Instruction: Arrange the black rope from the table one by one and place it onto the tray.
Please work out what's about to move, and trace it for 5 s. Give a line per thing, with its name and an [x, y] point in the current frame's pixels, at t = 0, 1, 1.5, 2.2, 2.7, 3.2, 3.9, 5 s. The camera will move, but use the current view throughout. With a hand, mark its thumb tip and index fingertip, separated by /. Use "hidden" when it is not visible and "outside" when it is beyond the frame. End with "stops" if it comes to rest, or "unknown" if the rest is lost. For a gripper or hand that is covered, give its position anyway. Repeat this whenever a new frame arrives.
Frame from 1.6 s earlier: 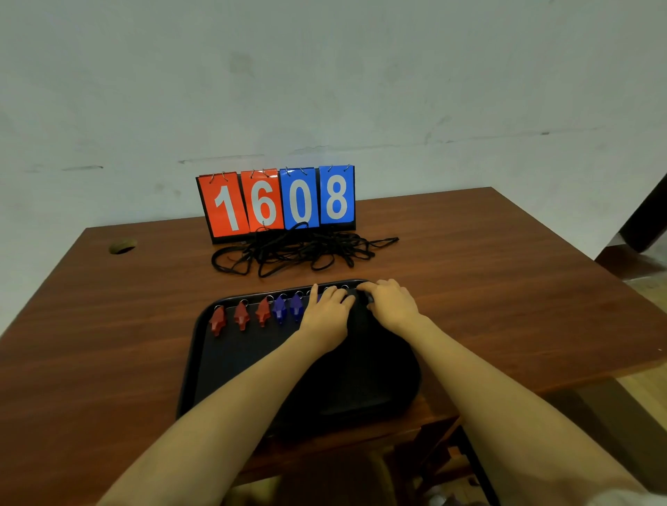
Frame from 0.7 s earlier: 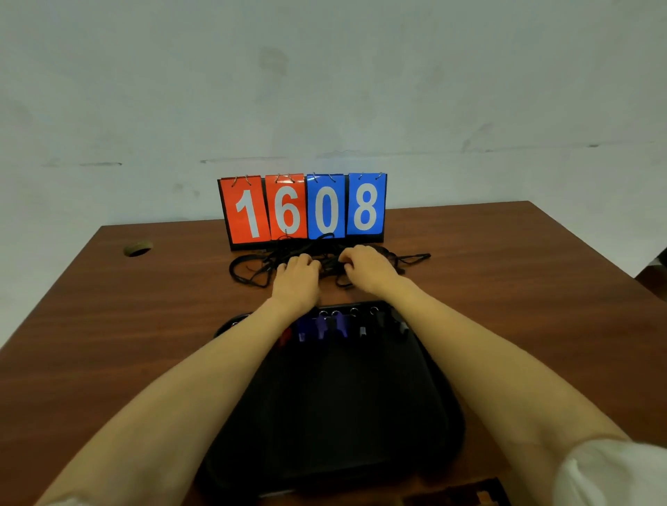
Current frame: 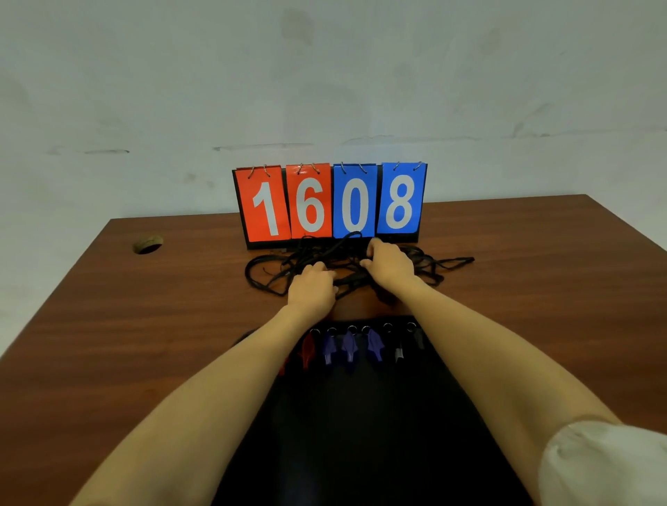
black lanyard rope: [352, 273] [366, 133] [377, 170] [353, 129] [381, 203] [365, 129] [329, 174] [356, 358]
left hand: [335, 283]/[333, 272] [347, 175]/[350, 195] [324, 165]/[304, 150] [332, 125]/[322, 102] [366, 266]/[380, 222] [317, 110]/[346, 64] [307, 157]/[297, 160] [223, 365]/[209, 380]
right hand: [362, 259]/[371, 254] outside [558, 91]/[536, 100] [366, 197]/[355, 223] [469, 229]/[465, 223] [367, 190]/[354, 158] [415, 167]/[411, 167] [488, 339]/[512, 365]

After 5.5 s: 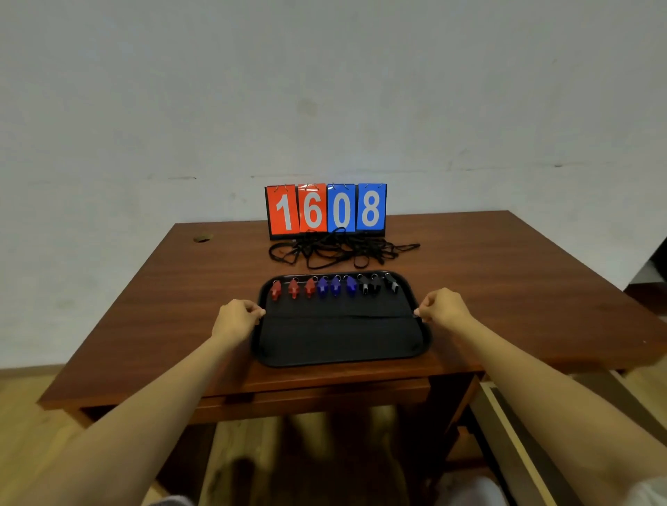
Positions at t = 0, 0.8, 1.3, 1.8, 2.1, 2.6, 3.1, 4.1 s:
black lanyard rope: [340, 317] [341, 337] [339, 337] [337, 337] [339, 337] [333, 337] stops
left hand: [262, 309]/[261, 316] [266, 332]/[258, 337] [264, 330]/[272, 330] [260, 333]/[267, 329] [276, 334]/[287, 323] [357, 292]/[358, 278] [366, 281]/[366, 274] [340, 259]/[338, 253]
right hand: [420, 310]/[424, 317] [419, 325]/[427, 330] [407, 324]/[408, 324] [422, 323]/[410, 320] [408, 326]/[403, 318] [376, 283]/[380, 268] [375, 286]/[372, 274] [357, 251]/[362, 245]

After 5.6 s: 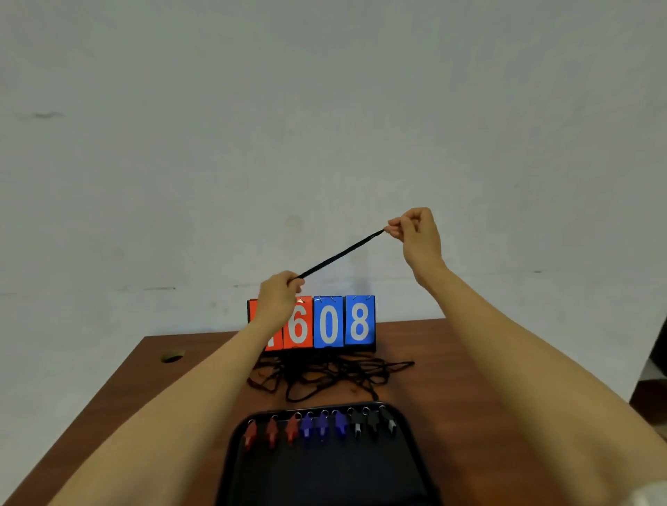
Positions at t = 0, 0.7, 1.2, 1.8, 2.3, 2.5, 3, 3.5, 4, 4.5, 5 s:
black lanyard rope: [331, 260] [325, 344] [328, 436] [325, 491] [326, 501] [326, 502] [328, 500] [319, 503] stops
black lanyard rope: hidden hidden hidden hidden hidden hidden hidden hidden hidden [306, 360] [319, 327]
left hand: [296, 278]/[300, 282] [244, 356]/[249, 353] [231, 437]/[229, 442] [204, 491]/[204, 497] [210, 501]/[217, 489] [224, 502]/[228, 484] outside/[248, 501] [292, 490]/[292, 467] [317, 384]/[320, 373] [297, 384]/[294, 372] [300, 371]/[295, 364]
right hand: [409, 221]/[404, 219] [431, 317]/[424, 316] [459, 417]/[446, 414] [440, 466]/[440, 472] [436, 474]/[438, 475] [431, 474]/[425, 453] [418, 496]/[403, 479] [382, 459]/[371, 440] [365, 376]/[358, 362] [319, 357]/[312, 341] [332, 311]/[332, 314]

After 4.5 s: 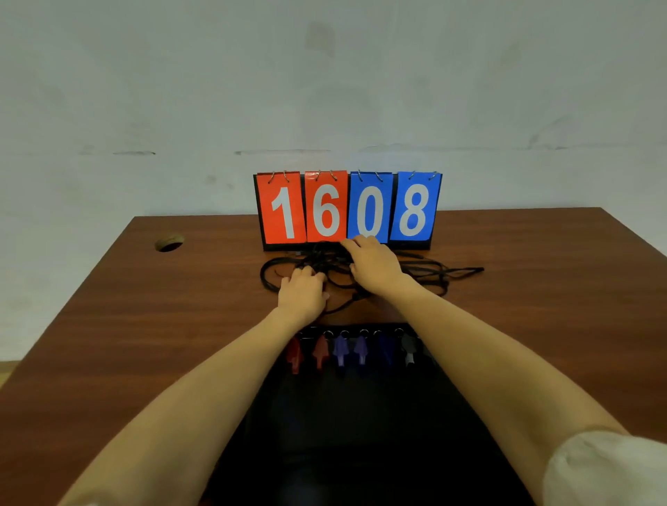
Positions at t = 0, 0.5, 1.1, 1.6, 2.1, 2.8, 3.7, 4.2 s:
black lanyard rope: [339, 261] [363, 221] [404, 125] [392, 170] [390, 189] [519, 196] [394, 327] [376, 431]
left hand: [327, 290]/[322, 273] [332, 279]/[324, 268] [408, 164]/[389, 156] [377, 98]/[386, 110] [414, 125]/[405, 105] outside/[618, 8] [251, 349]/[257, 333] [240, 438]/[234, 434]
right hand: [356, 258]/[346, 236] [385, 198]/[383, 203] [457, 58]/[442, 57] [452, 179]/[432, 161] [442, 109]/[431, 126] outside [590, 299]/[586, 309] [548, 418]/[536, 421]

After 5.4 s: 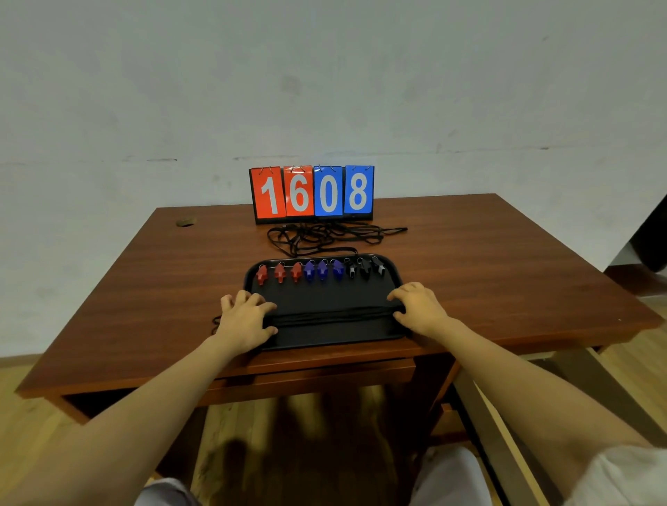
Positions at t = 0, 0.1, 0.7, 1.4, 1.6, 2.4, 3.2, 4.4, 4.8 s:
black lanyard rope: [331, 311] [332, 311] [317, 310] stops
black lanyard rope: hidden hidden hidden hidden hidden [320, 237] [323, 117] [316, 145] [325, 149]
left hand: [279, 325]/[275, 300] [279, 324]/[278, 303] [303, 285]/[302, 280] [304, 241]/[305, 234] [303, 247]/[302, 242] [293, 251]/[295, 248] [306, 138]/[311, 144] [282, 150]/[280, 157] [316, 147]/[322, 144]
right hand: [395, 311]/[389, 296] [393, 314]/[386, 300] [350, 271]/[343, 265] [335, 232]/[321, 227] [333, 235]/[329, 235] [339, 230]/[338, 234] [363, 81]/[358, 70] [380, 136]/[373, 125] [327, 150]/[323, 143]

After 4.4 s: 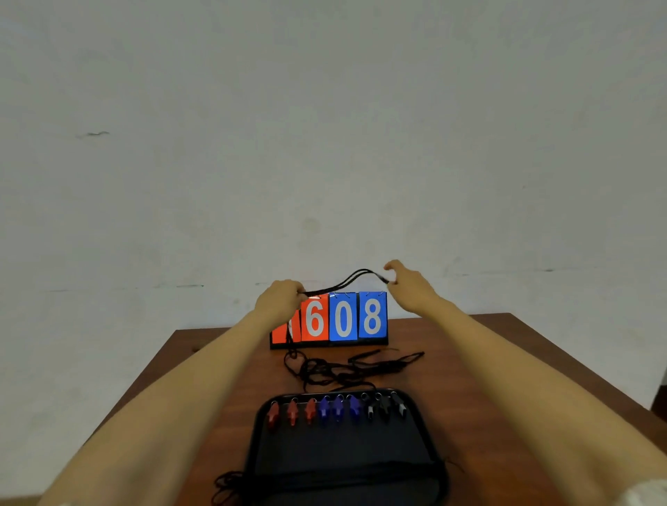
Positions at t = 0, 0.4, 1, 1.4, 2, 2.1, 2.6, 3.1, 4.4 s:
black lanyard rope: [333, 288] [342, 291] [340, 297] [338, 284] [335, 277] [338, 276] [387, 307] [353, 299] [335, 398]
left hand: [303, 294]/[300, 298] [334, 291]/[339, 287] [327, 288]/[336, 286] [317, 291]/[318, 286] [310, 295]/[309, 292] [305, 301]/[305, 299] [296, 308]/[281, 272] [329, 298]/[332, 305] [254, 404]/[259, 403]
right hand: [392, 281]/[385, 270] [344, 293]/[340, 285] [339, 292]/[334, 284] [354, 278]/[348, 285] [365, 264]/[353, 269] [376, 257]/[361, 261] [375, 281]/[378, 289] [361, 299]/[367, 304] [416, 386]/[409, 387]

